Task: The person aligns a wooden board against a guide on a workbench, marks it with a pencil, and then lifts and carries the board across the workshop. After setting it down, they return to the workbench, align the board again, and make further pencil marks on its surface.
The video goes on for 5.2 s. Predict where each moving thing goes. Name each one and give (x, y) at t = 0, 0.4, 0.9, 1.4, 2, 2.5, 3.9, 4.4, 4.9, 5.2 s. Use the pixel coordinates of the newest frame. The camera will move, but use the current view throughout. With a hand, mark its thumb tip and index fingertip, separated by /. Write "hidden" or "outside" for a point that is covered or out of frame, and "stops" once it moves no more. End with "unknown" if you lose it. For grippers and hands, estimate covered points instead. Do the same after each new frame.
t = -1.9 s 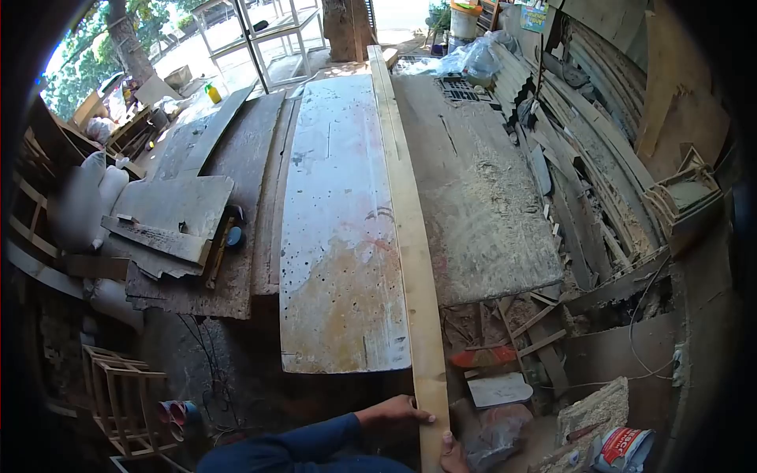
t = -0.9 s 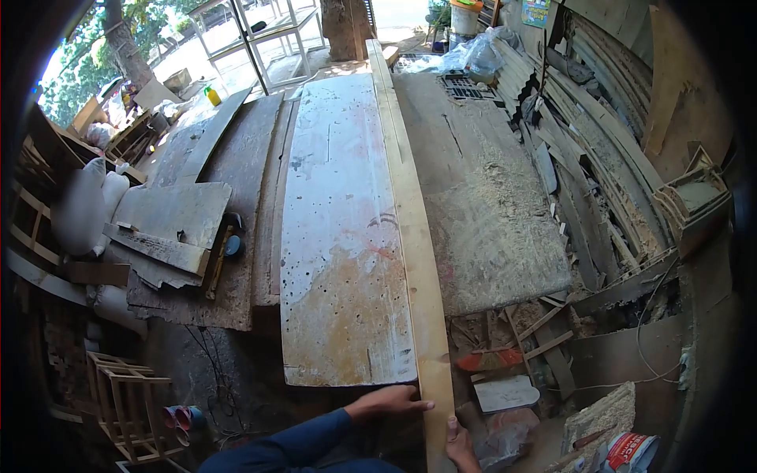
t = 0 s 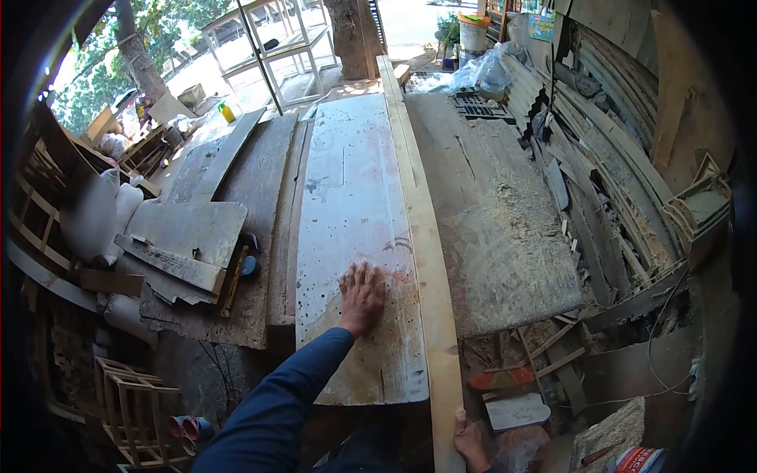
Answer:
long pale wooden board with a lengthwise cut: (423, 231) (422, 226) (421, 221) (421, 215) (421, 216) (429, 265) (427, 255) (425, 243) (425, 228) (422, 219)
right hand: (462, 411)/(456, 424) (460, 401)/(456, 412) (459, 383)/(455, 401) (456, 366)/(452, 385) (453, 347)/(454, 368) (465, 457)/(460, 449) outside/(458, 467) (459, 465)/(456, 463) (458, 448)/(455, 451) (458, 442)/(455, 446)

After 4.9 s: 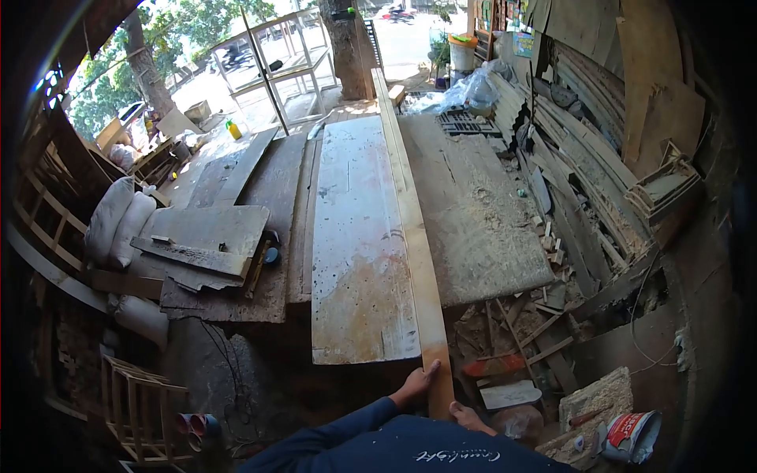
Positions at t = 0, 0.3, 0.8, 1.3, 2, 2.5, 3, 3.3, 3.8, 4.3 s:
long pale wooden board with a lengthwise cut: (413, 219) (410, 212) (409, 206) (405, 198) (403, 183) (402, 177) (404, 176) (409, 179) (419, 174) (425, 170)
left hand: (438, 360)/(434, 376) (436, 354)/(431, 374) (425, 383)/(423, 353) (427, 386)/(428, 347) (427, 371)/(421, 337) (425, 357)/(419, 323) (424, 350)/(419, 317) (424, 352)/(420, 317) (424, 352)/(423, 315) (426, 342)/(422, 305)
right hand: (450, 404)/(448, 411) (449, 397)/(447, 404) (450, 381)/(444, 388) (445, 370)/(440, 373) (444, 350)/(435, 355) (442, 335)/(433, 341) (441, 329)/(431, 331) (443, 352)/(445, 332) (452, 347)/(447, 333) (453, 334)/(447, 321)

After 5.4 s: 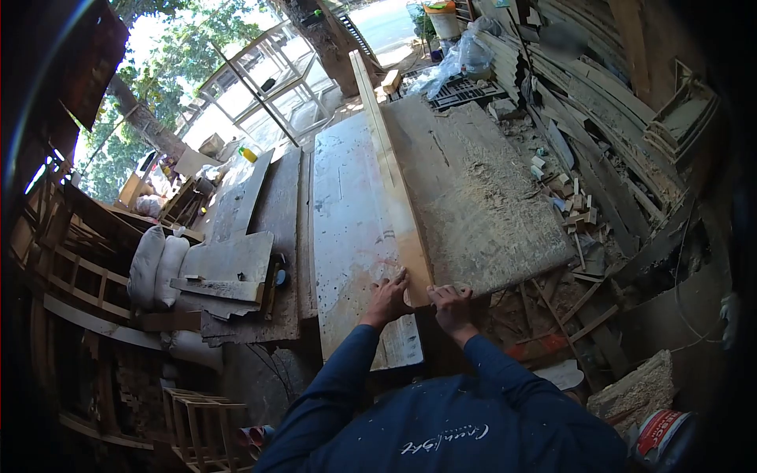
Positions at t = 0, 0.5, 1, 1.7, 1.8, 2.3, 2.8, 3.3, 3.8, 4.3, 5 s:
long pale wooden board with a lengthwise cut: (383, 148) (378, 140) (380, 133) (378, 128) (378, 127) (376, 123) (373, 122) (376, 121) (376, 118) (375, 114) (373, 107)
left hand: (415, 312)/(407, 278) (412, 294)/(402, 263) (407, 279)/(400, 244) (401, 256)/(396, 224) (402, 253)/(395, 223) (399, 239)/(392, 211) (396, 234)/(389, 207) (396, 223)/(388, 197) (394, 213)/(387, 190) (390, 205)/(385, 182) (389, 193)/(383, 172)
right hand: (435, 300)/(431, 290) (431, 282)/(426, 272) (427, 265)/(422, 255) (424, 242)/(416, 234) (424, 239)/(416, 230) (419, 226)/(413, 220) (418, 222)/(411, 214) (415, 213)/(408, 204) (414, 204)/(405, 196) (412, 195)/(403, 188) (406, 179)/(399, 174)

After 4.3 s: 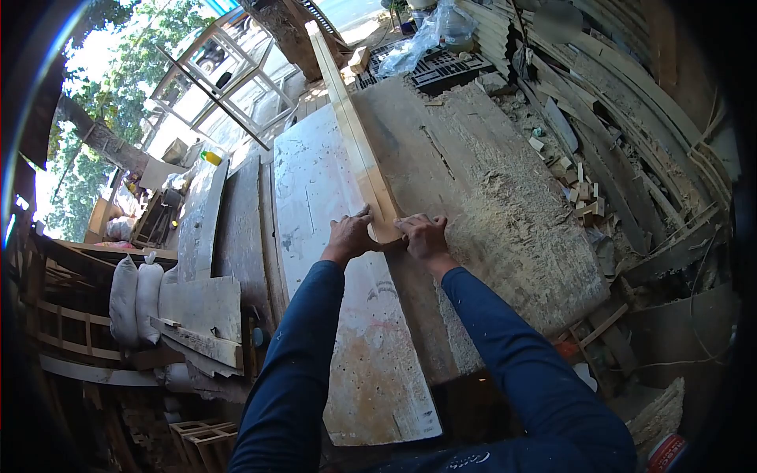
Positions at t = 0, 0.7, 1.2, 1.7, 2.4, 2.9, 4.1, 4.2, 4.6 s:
long pale wooden board with a lengthwise cut: (348, 116) (343, 104) (331, 105) (313, 98) (295, 104) (313, 266) outside outside hidden
left hand: (383, 251)/(371, 214) (379, 231)/(366, 197) (363, 210)/(351, 178) (297, 159)/(316, 124) (214, 239)/(202, 206) outside/(413, 469) outside outside (444, 471)/(467, 455)
right hand: (411, 233)/(398, 223) (401, 209)/(390, 201) (387, 186)/(380, 185) (347, 130)/(337, 123) (309, 147)/(320, 110) (543, 447)/(592, 411) outside/(472, 467) outside/(472, 472) outside

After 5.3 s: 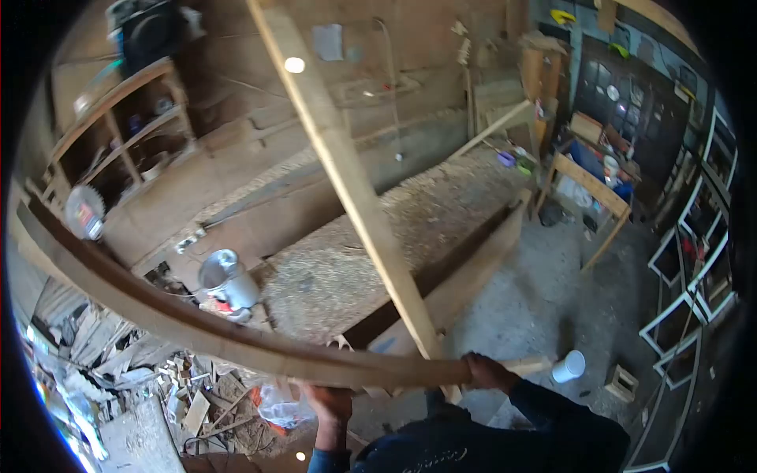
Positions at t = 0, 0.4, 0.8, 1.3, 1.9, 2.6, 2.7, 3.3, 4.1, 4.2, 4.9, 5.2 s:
long pale wooden board with a lengthwise cut: (302, 361) (529, 62) (489, 107) (456, 150) (392, 419) (392, 419) (392, 419) (392, 419) hidden hidden hidden hidden
wide wooden plank with a darker tip: (355, 195) (355, 195) (355, 195) (336, 170) (346, 240) (280, 466) (285, 471) outside (236, 467) (239, 467) outside outside
left hand: (292, 376)/(316, 347) (425, 221)/(440, 221) (412, 179)/(397, 171) (384, 219)/(377, 230) (408, 294)/(369, 295) (221, 466)/(236, 466) outside/(222, 469) outside (270, 466)/(290, 458) (274, 467)/(294, 458) outside outside
right hand: (467, 388)/(466, 364) (494, 323)/(501, 302) (485, 288)/(493, 271) (472, 308)/(486, 291) (430, 345)/(430, 334) (317, 443)/(323, 445) (299, 456)/(322, 452) outside (362, 390)/(365, 388) (361, 391)/(365, 388) (355, 400)/(361, 397) (351, 406)/(357, 402)

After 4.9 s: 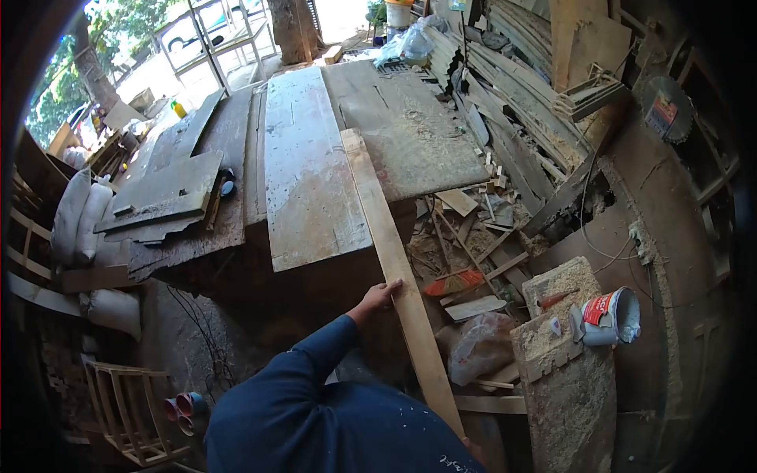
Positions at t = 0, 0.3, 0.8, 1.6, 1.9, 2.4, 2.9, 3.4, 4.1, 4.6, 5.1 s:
wide wooden plank with a darker tip: (402, 287) (401, 282) (399, 276) (398, 275) (400, 276) (398, 272) (394, 263) (389, 251) (386, 235) (383, 225) (381, 217)
left hand: (399, 278)/(398, 292) (395, 274)/(397, 287) (393, 268)/(395, 281) (392, 268)/(392, 282) (393, 269)/(393, 284) (394, 269)/(393, 280) (388, 255)/(390, 271) (383, 244)/(382, 259) (416, 326)/(418, 331) (409, 312)/(409, 317) (405, 300)/(404, 308)
right hand: (467, 434)/(465, 433) (463, 431)/(462, 431) (462, 426)/(461, 427) (460, 422)/(459, 425) (458, 415)/(457, 418) (454, 405)/(453, 410) (452, 399)/(452, 405) (452, 397)/(452, 404) (449, 385)/(448, 395) (445, 373)/(446, 384) (440, 363)/(441, 376)

